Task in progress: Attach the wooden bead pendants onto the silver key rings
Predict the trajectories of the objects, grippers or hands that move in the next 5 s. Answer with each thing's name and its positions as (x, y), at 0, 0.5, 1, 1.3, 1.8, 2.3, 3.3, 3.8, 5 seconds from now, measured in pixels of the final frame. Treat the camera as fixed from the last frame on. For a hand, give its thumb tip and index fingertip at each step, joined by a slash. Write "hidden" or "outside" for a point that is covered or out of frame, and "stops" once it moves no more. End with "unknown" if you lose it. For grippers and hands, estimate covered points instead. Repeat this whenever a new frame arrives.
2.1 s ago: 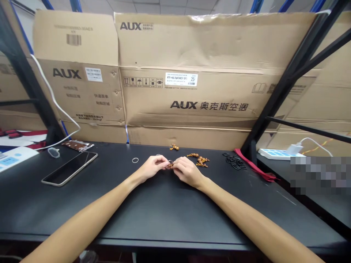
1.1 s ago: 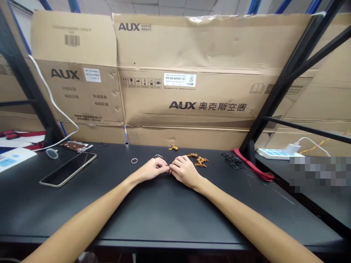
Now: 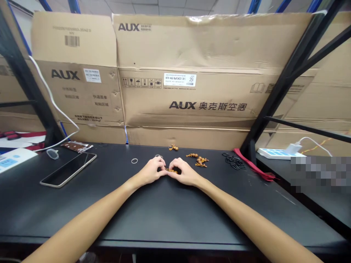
wooden bead pendant: (173, 171) (173, 173) (174, 171) (175, 172) (175, 170) (175, 168) (175, 169) (174, 168) (172, 150)
silver key ring: (167, 170) (168, 170) (167, 168) (167, 168) (168, 169) (168, 168) (168, 169) (169, 169) (167, 149)
left hand: (168, 172)/(164, 174) (167, 171)/(168, 172) (167, 171)/(167, 173) (167, 169)/(167, 172) (168, 171)/(167, 174) (168, 171)/(168, 173) (169, 169)/(169, 173) (171, 174)/(168, 175) (170, 173)/(170, 166)
right hand: (168, 173)/(171, 172) (171, 171)/(172, 174) (170, 172)/(170, 174) (171, 171)/(171, 172) (170, 171)/(170, 172) (172, 168)/(171, 169) (172, 167)/(171, 169) (173, 168)/(176, 173) (173, 166)/(174, 160)

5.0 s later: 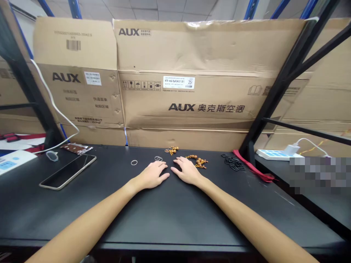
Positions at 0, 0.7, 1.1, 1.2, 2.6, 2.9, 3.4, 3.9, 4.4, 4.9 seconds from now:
wooden bead pendant: (192, 156) (174, 164) (173, 167) (173, 167) (174, 170) (173, 172) (172, 170) (175, 170) (178, 168) (174, 168)
silver key ring: (157, 159) (161, 159) (167, 165) (167, 165) (164, 168) stops
silver key ring: (160, 160) (164, 161) (168, 168) (168, 167) (168, 169) (167, 170) (167, 169) (167, 169) (171, 165) (170, 164)
left hand: (169, 175)/(169, 168) (169, 174)/(169, 168) (167, 173)/(170, 166) (167, 173)/(170, 167) (164, 169)/(162, 170) (164, 168)/(163, 170) (162, 169)/(162, 171) (161, 166)/(161, 170) (163, 170)/(163, 171) (164, 169)/(163, 172)
right hand: (173, 168)/(174, 161) (176, 165)/(171, 161) (175, 167)/(171, 165) (176, 167)/(170, 165) (173, 172)/(171, 172) (172, 173)/(169, 174) (174, 170)/(170, 172) (175, 169)/(170, 171) (175, 166)/(172, 166) (174, 166)/(171, 166)

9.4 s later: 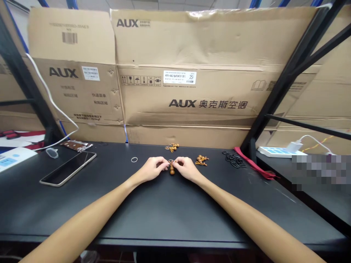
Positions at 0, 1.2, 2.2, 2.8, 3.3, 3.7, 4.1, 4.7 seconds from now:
wooden bead pendant: (172, 170) (174, 168) (173, 166) (173, 166) (172, 167) (173, 166) (174, 168) (166, 165)
left hand: (168, 163)/(169, 168) (167, 170)/(165, 172) (166, 168)/(166, 171) (166, 169)/(167, 171) (167, 169)/(166, 172) (168, 173)/(167, 174) (168, 171)/(163, 172) (161, 167)/(158, 169)

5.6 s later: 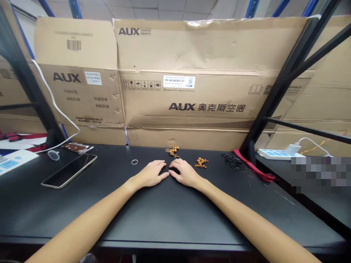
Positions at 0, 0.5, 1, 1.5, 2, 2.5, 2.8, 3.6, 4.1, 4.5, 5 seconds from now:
silver key ring: (170, 162) (170, 162) (170, 162) (170, 162) (167, 160) (166, 163) (166, 168) stops
wooden bead pendant: (200, 163) (200, 163) (200, 163) (200, 163) (198, 162) (185, 163) (178, 164) (173, 168) stops
left hand: (169, 173)/(168, 165) (168, 173)/(168, 165) (167, 173)/(167, 165) (167, 173)/(168, 164) (168, 172)/(170, 162) (167, 172)/(169, 166) (164, 169)/(169, 169) (166, 171)/(164, 170) (166, 169)/(163, 172) stops
right hand: (170, 171)/(169, 169) (170, 172)/(166, 167) (175, 164)/(175, 164) (174, 167)/(171, 166) (174, 166)/(177, 162) (176, 163)/(179, 161) (182, 164)/(174, 160) (177, 169)/(171, 166) (174, 169)/(171, 169) stops

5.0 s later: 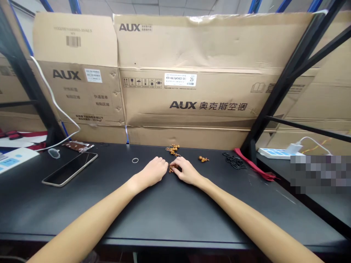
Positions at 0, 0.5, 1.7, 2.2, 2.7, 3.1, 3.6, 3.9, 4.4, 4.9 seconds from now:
left hand: (165, 170)/(164, 171) (165, 163)/(165, 168) (166, 163)/(167, 169) (167, 163)/(167, 170) (167, 164)/(167, 169) (167, 167)/(164, 172) stops

